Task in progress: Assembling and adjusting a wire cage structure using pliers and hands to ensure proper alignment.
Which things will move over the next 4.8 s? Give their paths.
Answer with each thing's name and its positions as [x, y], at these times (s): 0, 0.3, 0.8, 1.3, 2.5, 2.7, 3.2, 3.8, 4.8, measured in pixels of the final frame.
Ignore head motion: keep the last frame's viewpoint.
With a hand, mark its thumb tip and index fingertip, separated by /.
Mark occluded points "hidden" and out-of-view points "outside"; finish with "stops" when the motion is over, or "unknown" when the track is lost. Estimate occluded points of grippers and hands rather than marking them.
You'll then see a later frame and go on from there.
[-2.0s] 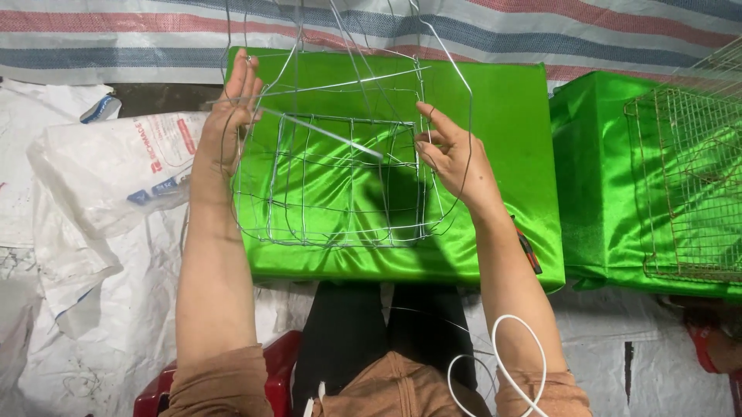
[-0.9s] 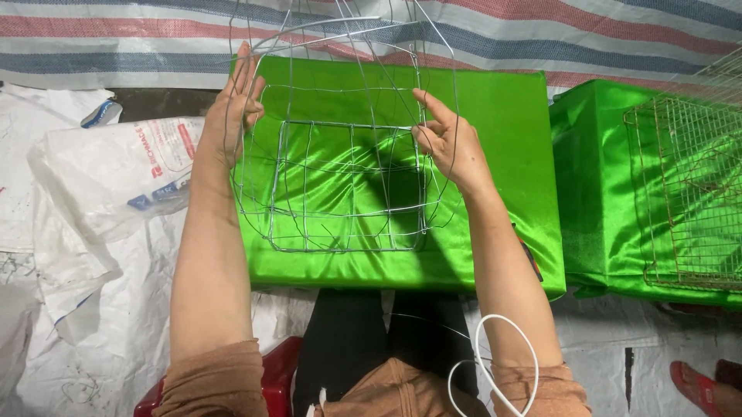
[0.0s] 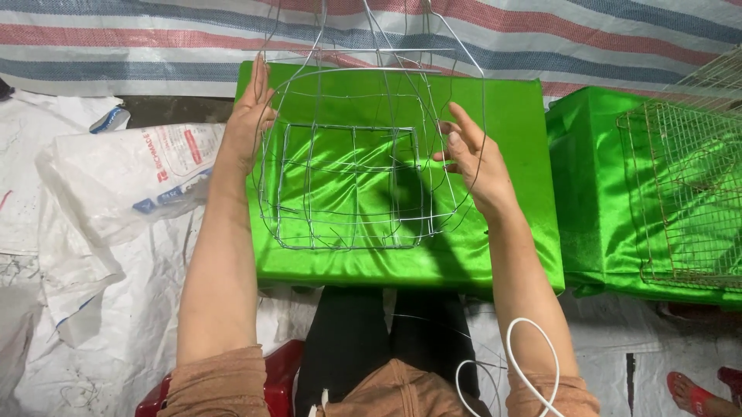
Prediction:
right hand: [451, 133]/[455, 104] [489, 182]/[501, 158] [415, 243]/[411, 236] [400, 226]/[396, 223] [381, 243]/[387, 234] [381, 238]/[384, 238] [405, 248]/[404, 246] [384, 223]/[389, 224] [358, 274]/[344, 261]

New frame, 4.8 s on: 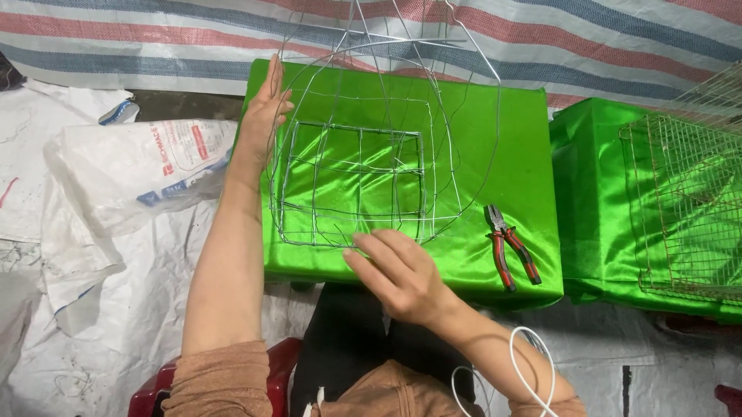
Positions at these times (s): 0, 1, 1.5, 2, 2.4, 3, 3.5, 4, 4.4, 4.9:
left hand: [290, 106]/[271, 56] [327, 221]/[331, 224] [314, 237]/[315, 229] [330, 232]/[333, 229] [336, 239]/[333, 225] [320, 221]/[315, 204] [314, 220]/[316, 207] stops
right hand: [362, 265]/[349, 253] [348, 217]/[336, 214] [351, 215]/[337, 212] [349, 215]/[336, 211] [344, 214]/[334, 211] [359, 238]/[348, 231] [482, 200]/[461, 184] [445, 192]/[438, 163] [480, 188]/[469, 157] [463, 193]/[443, 217]

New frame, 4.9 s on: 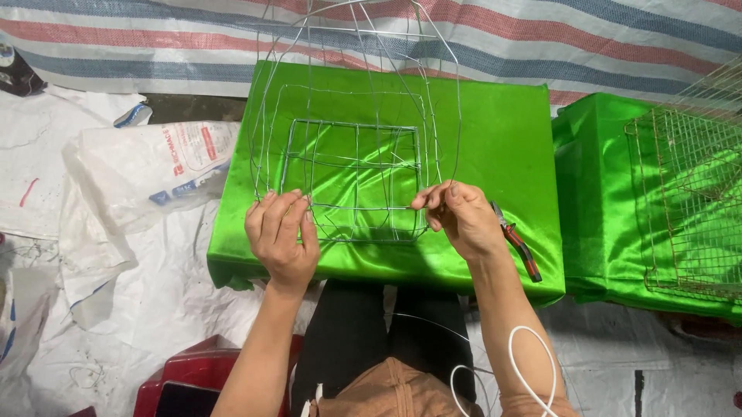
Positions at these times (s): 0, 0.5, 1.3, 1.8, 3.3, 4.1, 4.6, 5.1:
silver wire cage frame: [354, 148] [348, 147] [356, 147] [358, 145] [373, 148] [369, 145] stops
left hand: [305, 209]/[310, 200] [304, 209]/[308, 201] [387, 349]/[391, 311] unknown
right hand: [454, 183]/[436, 207] [438, 178]/[435, 213] [449, 201]/[448, 172] [458, 206]/[455, 176] [429, 96]/[428, 89] [476, 130]/[479, 118] [505, 251]/[519, 253] [350, 261]/[348, 241]

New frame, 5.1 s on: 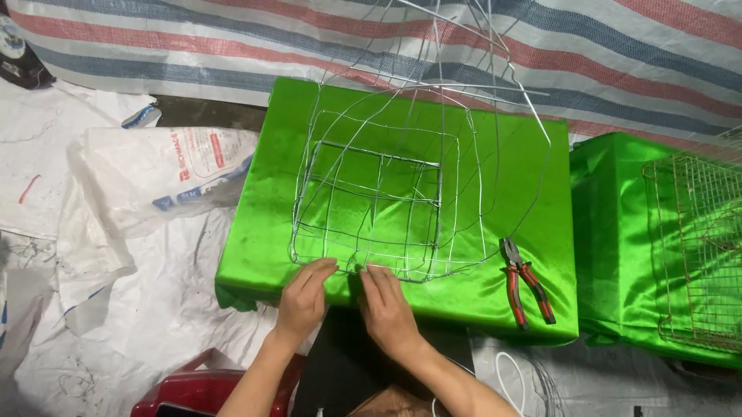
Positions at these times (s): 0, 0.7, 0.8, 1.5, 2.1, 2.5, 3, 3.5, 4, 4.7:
silver wire cage frame: [387, 178] [392, 175] [390, 174] [388, 178] [382, 178] [378, 178] [388, 173] [397, 160] [402, 160] [400, 169]
left hand: [319, 276]/[336, 265] [388, 141]/[388, 145] [386, 135]/[389, 134] [385, 120]/[374, 116] [376, 148]/[337, 119] [337, 270]/[344, 247] [294, 130]/[281, 94] [310, 199]/[304, 176] [330, 245]/[328, 230] [328, 246]/[310, 229]
right hand: [362, 294]/[363, 274] [360, 287]/[365, 271] [360, 288]/[366, 270] [360, 289]/[366, 269] [360, 287]/[364, 268] [357, 288]/[362, 271] [412, 256]/[411, 256] [480, 241]/[485, 226] [440, 257]/[451, 250] [448, 252]/[454, 244]

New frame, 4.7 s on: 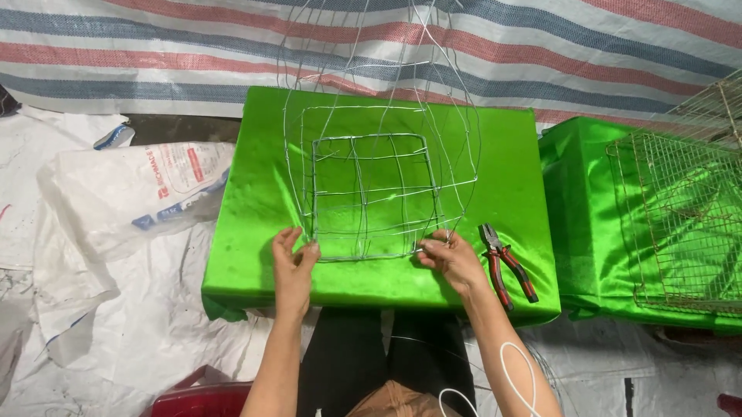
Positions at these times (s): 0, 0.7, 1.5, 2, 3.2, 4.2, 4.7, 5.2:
silver wire cage frame: [378, 166] [388, 164] [378, 165] [390, 164] [389, 160] [393, 160] [399, 162] [415, 164]
left hand: [312, 246]/[294, 231] [336, 258]/[339, 252] [328, 261]/[325, 251] [325, 255]/[326, 253] [299, 231]/[302, 218] [322, 231]/[309, 210] [320, 228]/[310, 208] [309, 167]/[326, 173]
right hand: [431, 244]/[436, 236] [447, 232]/[454, 234] [416, 253]/[422, 243] [423, 247]/[429, 241] [356, 183]/[371, 161] [386, 157]/[411, 137] [387, 156]/[417, 139] [396, 151]/[419, 134]

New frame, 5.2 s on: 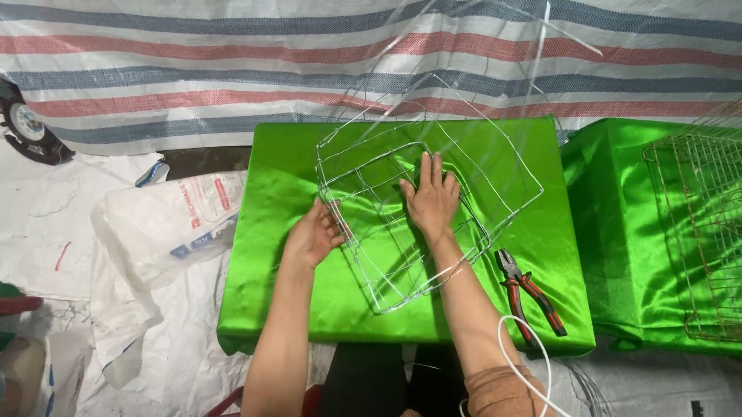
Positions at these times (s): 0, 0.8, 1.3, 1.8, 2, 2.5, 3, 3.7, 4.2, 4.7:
silver wire cage frame: [420, 195] [405, 198] [410, 195] [397, 205] [397, 205] [397, 205] [397, 205] [397, 201] [400, 198] [381, 181]
left hand: [317, 201]/[334, 204] [305, 221]/[310, 214] unknown
right hand: [402, 178]/[427, 157] [397, 184]/[425, 164] [419, 227]/[413, 213] [439, 279]/[433, 266] [453, 304]/[448, 289] outside unknown

